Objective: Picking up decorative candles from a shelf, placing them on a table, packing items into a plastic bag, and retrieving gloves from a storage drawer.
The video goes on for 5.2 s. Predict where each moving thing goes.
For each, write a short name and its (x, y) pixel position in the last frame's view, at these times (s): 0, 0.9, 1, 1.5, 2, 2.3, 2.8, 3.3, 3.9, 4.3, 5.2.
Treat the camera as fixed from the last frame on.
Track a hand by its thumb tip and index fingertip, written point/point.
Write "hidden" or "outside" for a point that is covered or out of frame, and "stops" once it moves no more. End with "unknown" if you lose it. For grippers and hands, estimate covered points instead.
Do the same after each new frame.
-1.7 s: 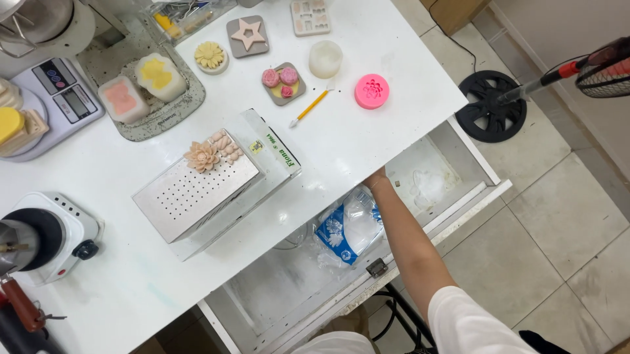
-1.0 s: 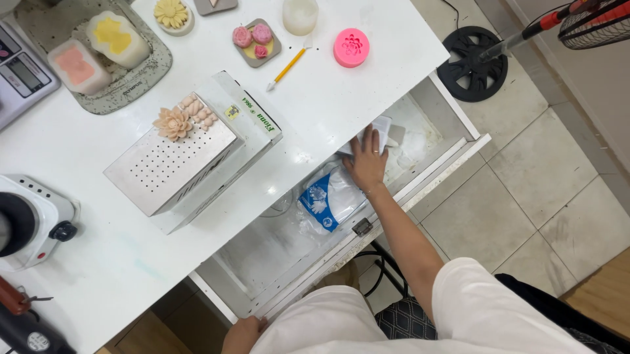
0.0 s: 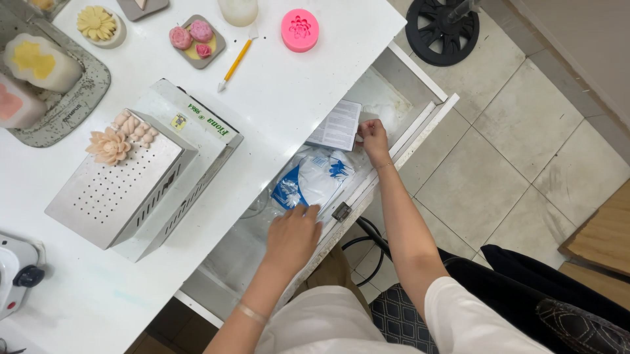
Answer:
white and blue glove box: (338, 125) (341, 128) (341, 134) (349, 138) (352, 131) (389, 117) (361, 128) (356, 127) (349, 132) (349, 140) (351, 141)
left hand: (317, 226)/(316, 208) (348, 132)/(362, 108) (346, 143)/(365, 111) (344, 165)/(371, 122) (368, 160)/(386, 110) (393, 159)/(405, 96) (361, 169)/(347, 108) (365, 173)/(346, 106) (345, 172)/(340, 113) (341, 145)/(340, 119) (365, 161)/(341, 118)
right hand: (362, 125)/(362, 124) (359, 126)/(354, 131) (362, 131)/(357, 134) (373, 154)/(369, 147) (374, 164)/(384, 131) (401, 156)/(413, 124) (356, 154)/(365, 135) (351, 139)/(363, 129) (343, 149)/(355, 139) (343, 152)/(359, 149) (380, 135)/(381, 119)

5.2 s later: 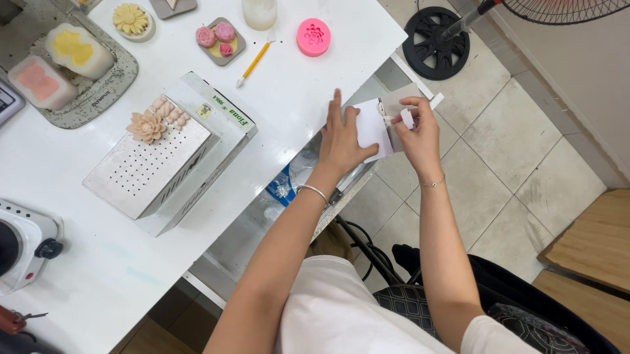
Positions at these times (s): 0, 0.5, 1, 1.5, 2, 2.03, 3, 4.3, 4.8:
white and blue glove box: (368, 130) (376, 130) (377, 130) (365, 120) (365, 124) (364, 124) (370, 129) (377, 124) (379, 119)
white latex glove: hidden hidden (395, 111) (422, 115) (309, 116) (308, 116) (351, 136) (356, 106) (360, 97)
white latex glove: hidden hidden hidden hidden hidden hidden hidden (407, 114) (430, 96)
left hand: (379, 149)/(359, 109) (375, 163)/(367, 100) (377, 161)/(367, 97) (428, 149)/(404, 84) (316, 120)/(326, 106) (313, 120)/(323, 105) (365, 141)/(343, 125) (373, 165)/(365, 93) (385, 160)/(368, 89)
right hand: (394, 125)/(396, 111) (397, 132)/(389, 123) (405, 116)/(405, 112) (450, 105)/(452, 101) (365, 148)/(371, 112) (372, 145)/(376, 113) (382, 112)/(384, 113) (423, 114)/(417, 112) (473, 82)/(471, 84)

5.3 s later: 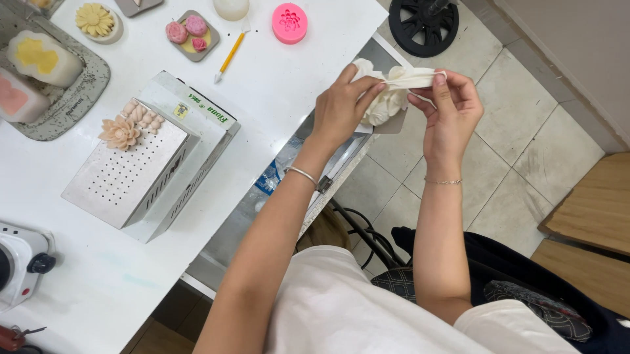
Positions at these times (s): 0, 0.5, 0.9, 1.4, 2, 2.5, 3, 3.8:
white and blue glove box: (366, 113) (356, 101) (351, 109) (356, 113) (353, 120) (357, 117) stops
white latex glove: (362, 70) (312, 105) (292, 106) (318, 150) (259, 190) (250, 207) (228, 222) (217, 220)
white latex glove: (404, 81) (349, 120) (333, 152) (339, 165) (276, 204) (271, 218) (254, 226) (240, 225)
left hand: (384, 91)/(381, 86) (335, 126)/(337, 118) (311, 130)/(314, 128) (327, 163)/(326, 165) (271, 204)/(272, 205) (263, 218)/(264, 219) (245, 232)/(246, 233) (236, 232)/(237, 233)
right hand: (439, 75)/(434, 74) (376, 111)/(376, 92) (370, 111)/(369, 109) (380, 117)/(372, 99) (377, 126)/(379, 111) (374, 125)/(384, 117) (343, 120)/(379, 101) (401, 104)/(409, 86)

